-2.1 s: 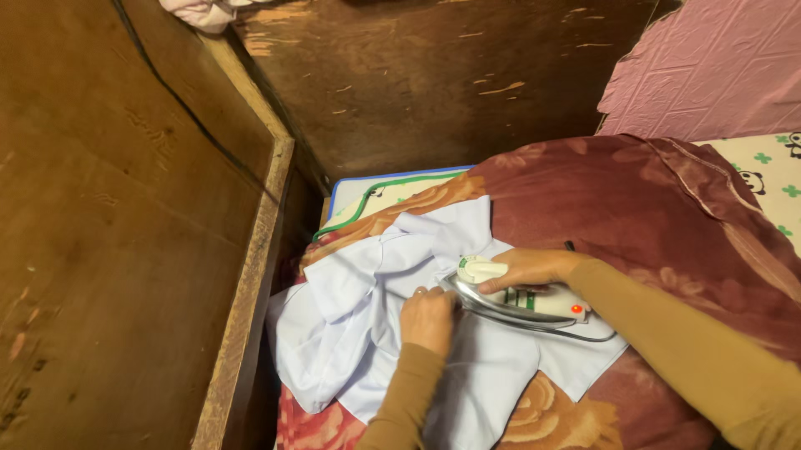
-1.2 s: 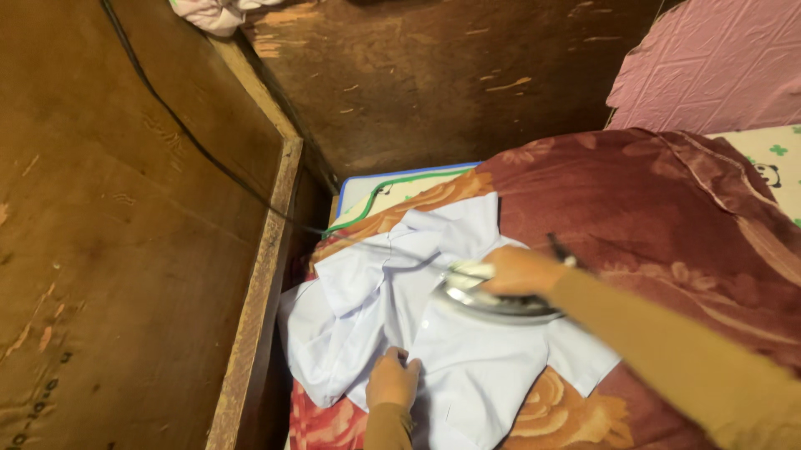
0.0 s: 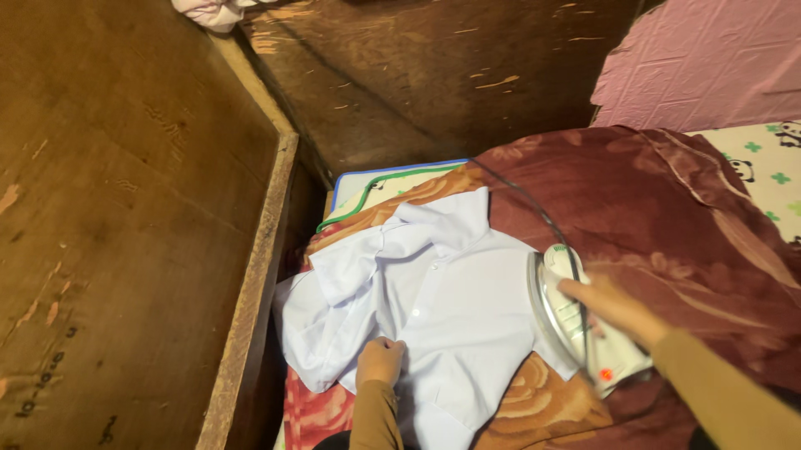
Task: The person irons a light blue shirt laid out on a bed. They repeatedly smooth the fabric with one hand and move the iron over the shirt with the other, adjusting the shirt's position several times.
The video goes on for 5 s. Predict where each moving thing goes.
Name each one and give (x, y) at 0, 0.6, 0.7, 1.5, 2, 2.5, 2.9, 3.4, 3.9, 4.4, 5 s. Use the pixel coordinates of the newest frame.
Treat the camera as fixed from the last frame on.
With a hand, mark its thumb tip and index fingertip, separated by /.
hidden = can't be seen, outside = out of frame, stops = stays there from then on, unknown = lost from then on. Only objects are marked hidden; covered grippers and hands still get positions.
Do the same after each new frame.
light blue short-sleeved shirt: (419, 312) (424, 308) (426, 308) (422, 305) (424, 305) (425, 303) (412, 307) (429, 307) (433, 307) (437, 299) (428, 286)
white electric iron: (579, 319) (573, 301) (571, 298) (570, 306) (541, 278) (540, 275) (469, 285) (596, 268) (664, 143) (663, 160) (662, 167)
left hand: (400, 344)/(393, 352) (405, 338)/(397, 350) (405, 338)/(398, 351) (405, 337)/(398, 350) (405, 338)/(399, 353) (400, 335)/(396, 349) (400, 335)/(394, 348) (403, 340)/(398, 352) (404, 341)/(397, 351) (400, 332)/(389, 331) (498, 238)/(506, 231)
right hand: (563, 285)/(567, 301) (573, 254)/(576, 278) (573, 252)/(574, 275) (569, 258)/(575, 275) (525, 239)/(530, 249) (513, 255)/(516, 263) (439, 270)/(448, 273) (572, 242)/(580, 256) (660, 179)/(669, 158) (633, 202)/(665, 186) (578, 302)/(593, 291)

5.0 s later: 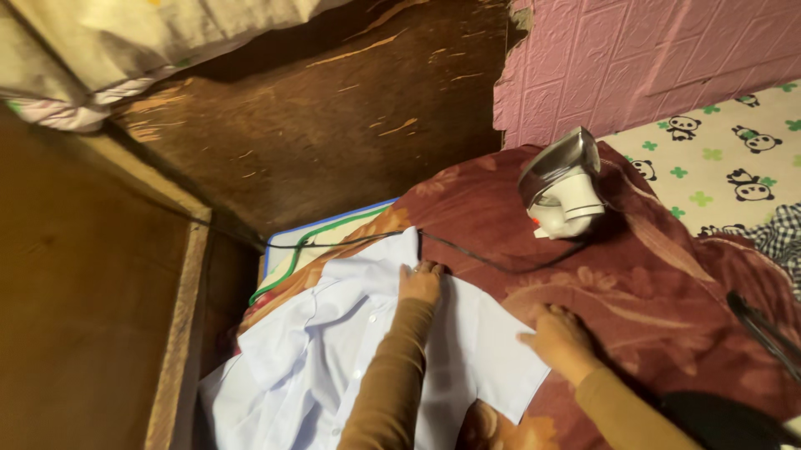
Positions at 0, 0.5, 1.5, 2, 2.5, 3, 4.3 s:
light blue short-sleeved shirt: (363, 350) (374, 360) (371, 322) (393, 324) (399, 315) stops
white electric iron: (563, 188) (563, 188) (563, 188) (563, 188) (563, 188) (563, 188) (535, 412)
black power cord: (419, 234) (419, 234) (419, 234) (419, 234) (289, 247) (345, 96) (348, 343)
left hand: (433, 276)/(441, 266) (384, 289)/(382, 269) (390, 407)/(390, 401) (390, 349)/(377, 332) (280, 226)/(293, 230) (311, 107)/(328, 100) (373, 349)/(367, 315)
right hand: (519, 331)/(532, 317) (516, 331)/(517, 321) (541, 346)/(531, 345) (556, 349)/(541, 350) (557, 299)/(548, 288) (561, 278)/(576, 255) (537, 353)/(516, 374)

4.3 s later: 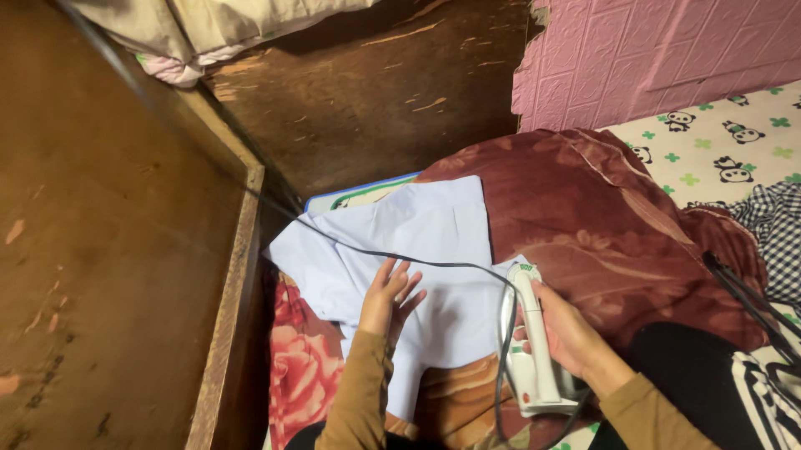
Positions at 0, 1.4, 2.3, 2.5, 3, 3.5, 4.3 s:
light blue short-sleeved shirt: (413, 265) (403, 280) (409, 278) (410, 277) (402, 275) (409, 283) (399, 276)
white electric iron: (532, 340) (504, 286) (509, 344) (505, 368) (473, 356) (473, 380) (431, 340)
black power cord: (388, 255) (328, 268) stops
left hand: (401, 278)/(395, 256) (439, 349)/(438, 345) (432, 347)/(435, 344) (430, 348)/(435, 346) (378, 351)/(380, 344) (375, 323)/(385, 331) (356, 351)/(351, 349)
right hand: (536, 288)/(517, 307) (507, 240)/(499, 265) (508, 294)/(503, 319) (491, 318)/(491, 346) (450, 311)/(457, 339) (459, 340)/(467, 372) (417, 303)/(433, 319)

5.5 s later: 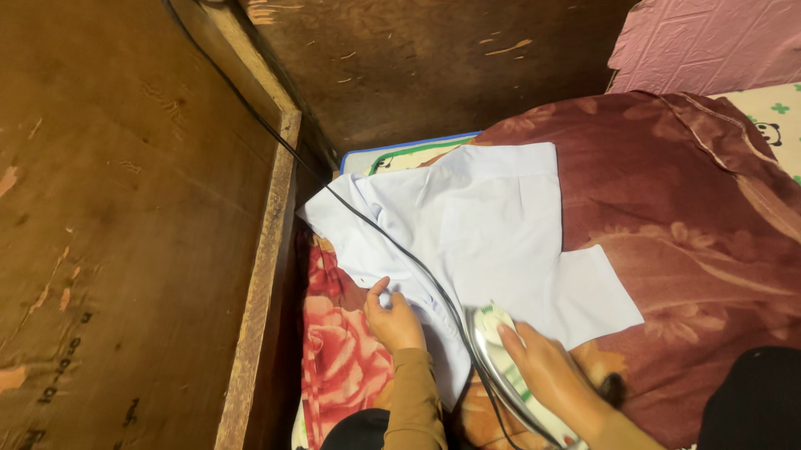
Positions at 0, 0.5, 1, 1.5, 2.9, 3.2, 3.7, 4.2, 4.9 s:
light blue short-sleeved shirt: (463, 250) (455, 242) (450, 240) (455, 242) (457, 241) (457, 241) (457, 241) (457, 241) (453, 255)
white electric iron: (516, 373) (496, 327) (488, 322) (514, 372) (501, 314) (561, 357) (606, 308) (659, 252) (733, 163)
left hand: (395, 297)/(387, 282) (399, 298)/(389, 285) (403, 295)/(393, 283) (403, 296)/(395, 285) (427, 302)/(421, 275) (477, 325)/(475, 301) (467, 325)/(478, 303) (479, 304)/(452, 273) (395, 299)/(371, 312)
right hand: (505, 329)/(512, 343) (478, 269)/(486, 297) (479, 273)/(485, 292) (493, 313)/(497, 325) (480, 261)/(489, 283) (553, 303)/(551, 323) (610, 255)/(605, 282) (660, 204)/(661, 230) (701, 213)/(712, 189)

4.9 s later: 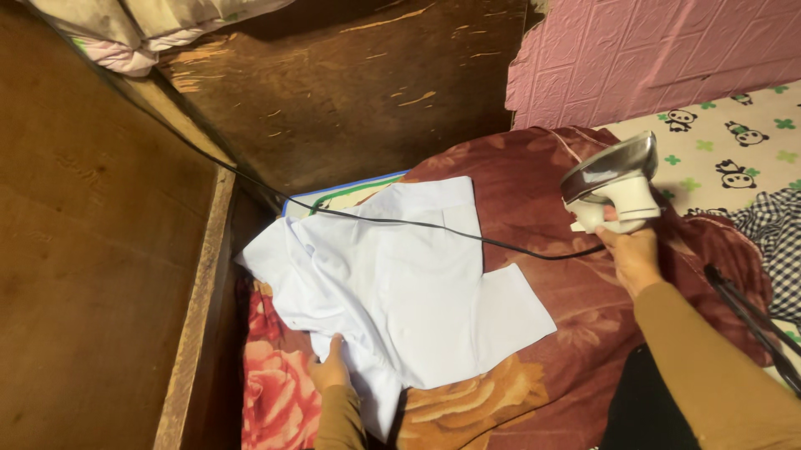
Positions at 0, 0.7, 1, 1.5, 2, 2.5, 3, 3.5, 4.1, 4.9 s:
light blue short-sleeved shirt: (394, 288) (387, 302) (386, 317) (348, 404) (364, 426) (408, 416) (277, 122) (408, 291) (404, 293) (408, 298)
left hand: (338, 337)/(317, 353) (312, 368)/(321, 353) (287, 396)/(311, 369) (309, 402)/(337, 376) outside/(307, 399) (237, 334)/(253, 304) outside (365, 355)/(371, 358) (468, 344)/(460, 319) (503, 364)/(487, 327)
right hand: (599, 231)/(605, 209) (384, 394)/(375, 339) (330, 422)/(323, 393) (341, 374)/(326, 381) (374, 317)/(357, 307) (528, 167)/(513, 153) unknown

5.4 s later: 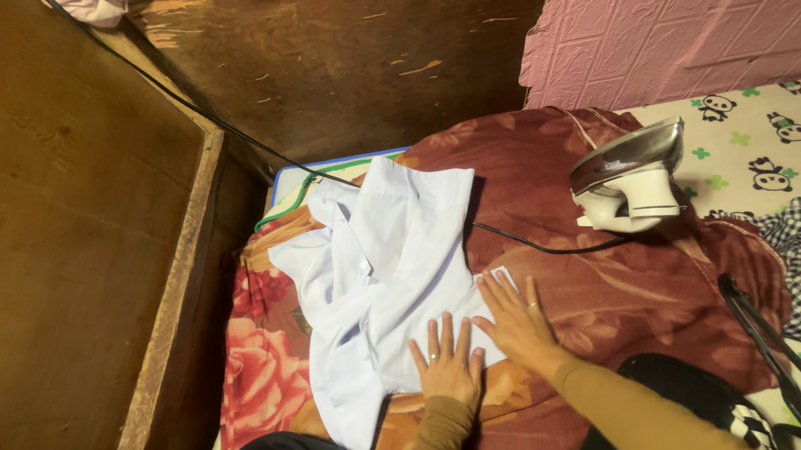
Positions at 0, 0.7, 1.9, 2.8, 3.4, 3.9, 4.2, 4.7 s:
white electric iron: (628, 179) (643, 175) (635, 245) (499, 313) (500, 308) (488, 376) (488, 296) (484, 383)
black power cord: (332, 177) (332, 177) (518, 184) (339, 298) (321, 279) (324, 278) (319, 269) (398, 258)
left hand: (479, 351)/(462, 318) (474, 353)/(467, 333) (518, 194)/(517, 176) (389, 343)/(378, 334) (355, 339)/(345, 334) (333, 346)/(327, 336) (337, 343)/(332, 331) (411, 342)/(414, 344)
right hand: (475, 318)/(480, 279) (619, 208)/(638, 195) (620, 216)/(597, 228) (502, 256)/(498, 278) (511, 252)/(508, 272) (500, 317)/(498, 338) (498, 245)/(501, 265) (500, 326)/(501, 344)

